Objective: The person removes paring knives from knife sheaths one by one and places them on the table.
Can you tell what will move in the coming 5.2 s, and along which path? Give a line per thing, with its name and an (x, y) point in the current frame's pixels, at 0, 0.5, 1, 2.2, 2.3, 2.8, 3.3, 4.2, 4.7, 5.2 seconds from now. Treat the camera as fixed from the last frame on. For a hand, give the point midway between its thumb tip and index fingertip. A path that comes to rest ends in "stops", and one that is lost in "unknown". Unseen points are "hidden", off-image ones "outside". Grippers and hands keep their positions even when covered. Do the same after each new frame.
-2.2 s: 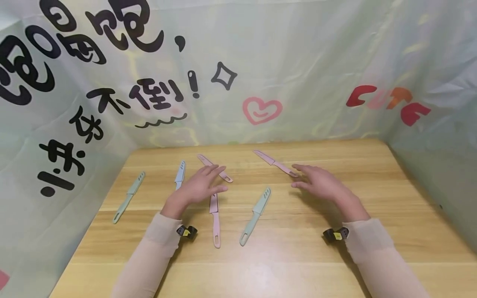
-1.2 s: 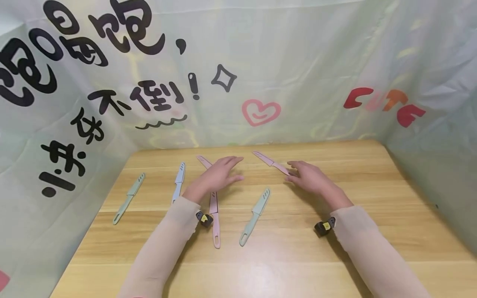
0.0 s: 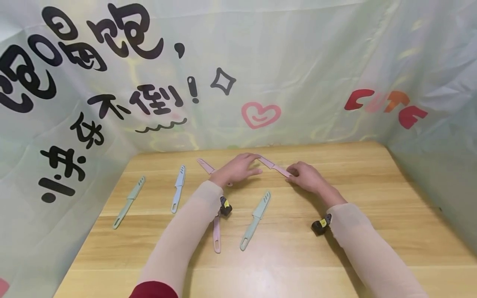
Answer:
pink paring knife: (279, 169) (279, 169) (278, 171) (278, 174) (278, 174) (276, 175) (273, 178) (269, 187) (268, 192) (267, 193)
pink knife sheath: (265, 161) (265, 162) (263, 166) (264, 172) (264, 173) (261, 172) (258, 176) (253, 184) (252, 189) (251, 191)
left hand: (265, 164) (268, 164) (266, 165) (267, 172) (267, 171) (264, 171) (260, 175) (255, 184) (254, 188) (252, 191)
right hand: (291, 175) (293, 176) (294, 177) (297, 178) (297, 178) (293, 175) (286, 178) (279, 188) (275, 193) (275, 195)

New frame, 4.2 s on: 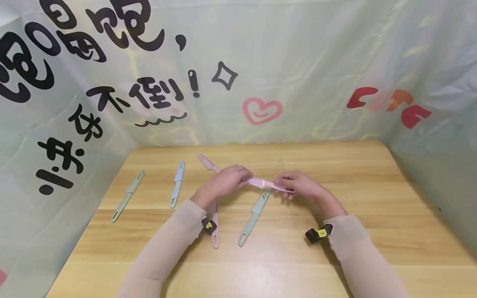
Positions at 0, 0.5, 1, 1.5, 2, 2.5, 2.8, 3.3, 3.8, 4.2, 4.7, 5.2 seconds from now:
pink paring knife: (269, 185) (268, 189) (267, 190) (267, 192) (265, 192) (264, 191) (265, 191) (260, 191) (257, 195) (258, 200) stops
pink knife sheath: (253, 181) (252, 186) (251, 188) (249, 191) (246, 189) (244, 186) (245, 187) (242, 186) (239, 190) (240, 194) stops
left hand: (255, 181) (254, 186) (252, 188) (250, 189) (244, 185) (241, 181) (242, 182) (238, 180) (242, 184) (245, 187) (247, 189) (248, 191)
right hand: (279, 186) (275, 191) (275, 192) (274, 194) (271, 194) (270, 193) (270, 193) (266, 193) (263, 197) (262, 202) (263, 204) (264, 206)

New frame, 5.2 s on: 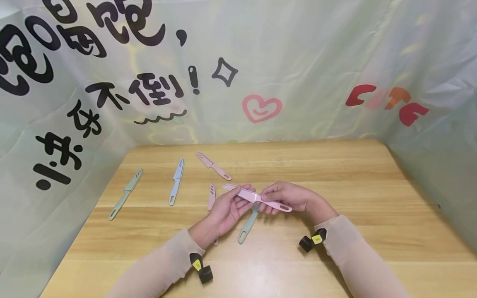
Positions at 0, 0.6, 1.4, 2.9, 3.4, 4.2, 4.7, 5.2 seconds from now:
pink paring knife: (260, 199) (261, 199) (261, 199) (266, 198) (268, 198) (271, 197) (273, 197) (275, 197)
pink knife sheath: (241, 192) (242, 192) (241, 191) (238, 190) (237, 188) (234, 186) stops
left hand: (248, 187) (248, 187) (247, 186) (244, 183) (242, 182) (239, 180) stops
right hand: (264, 203) (265, 203) (266, 203) (271, 202) (273, 202) (276, 201) (279, 201) (281, 201)

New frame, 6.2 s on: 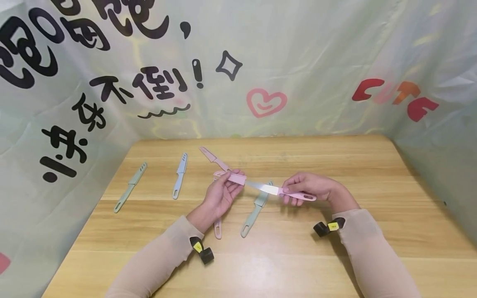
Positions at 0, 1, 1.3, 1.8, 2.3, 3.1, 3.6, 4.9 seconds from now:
pink paring knife: (281, 191) (292, 178) (295, 176) (304, 177) (308, 177) (319, 175) (326, 175) (333, 178)
pink knife sheath: (233, 177) (236, 179) (240, 177) (250, 174) (261, 172) (280, 173) (288, 174) (310, 179)
left hand: (237, 171) (242, 173) (246, 173) (257, 173) (269, 171) (286, 173) (296, 175) (319, 181)
right hand: (288, 195) (298, 182) (301, 179) (306, 180) (311, 180) (323, 178) (329, 178) (336, 180)

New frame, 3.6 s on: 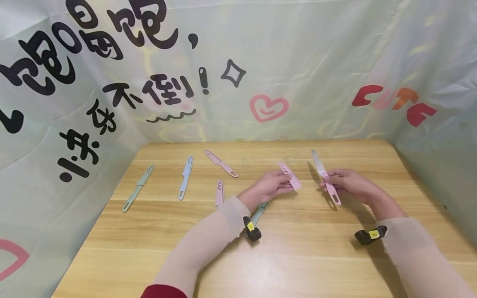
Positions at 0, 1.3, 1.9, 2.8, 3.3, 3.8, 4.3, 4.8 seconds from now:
pink paring knife: (326, 178) (333, 180) stops
pink knife sheath: (290, 176) (311, 181) (318, 184) (327, 186) stops
left hand: (297, 177) (320, 183) (326, 186) (333, 190) (334, 192) (332, 192) stops
right hand: (330, 181) (337, 183) (338, 187) (339, 186) stops

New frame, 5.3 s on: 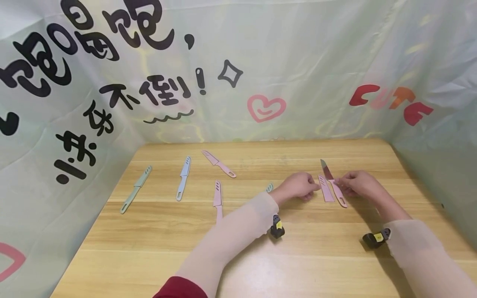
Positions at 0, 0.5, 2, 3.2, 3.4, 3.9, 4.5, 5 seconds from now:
left hand: (322, 189) (318, 188) (288, 189) (271, 192) (273, 198) (271, 205) (265, 199) (260, 199)
right hand: (343, 184) (342, 179) (312, 177) (292, 185) (291, 187) (287, 190) (281, 197) (279, 204)

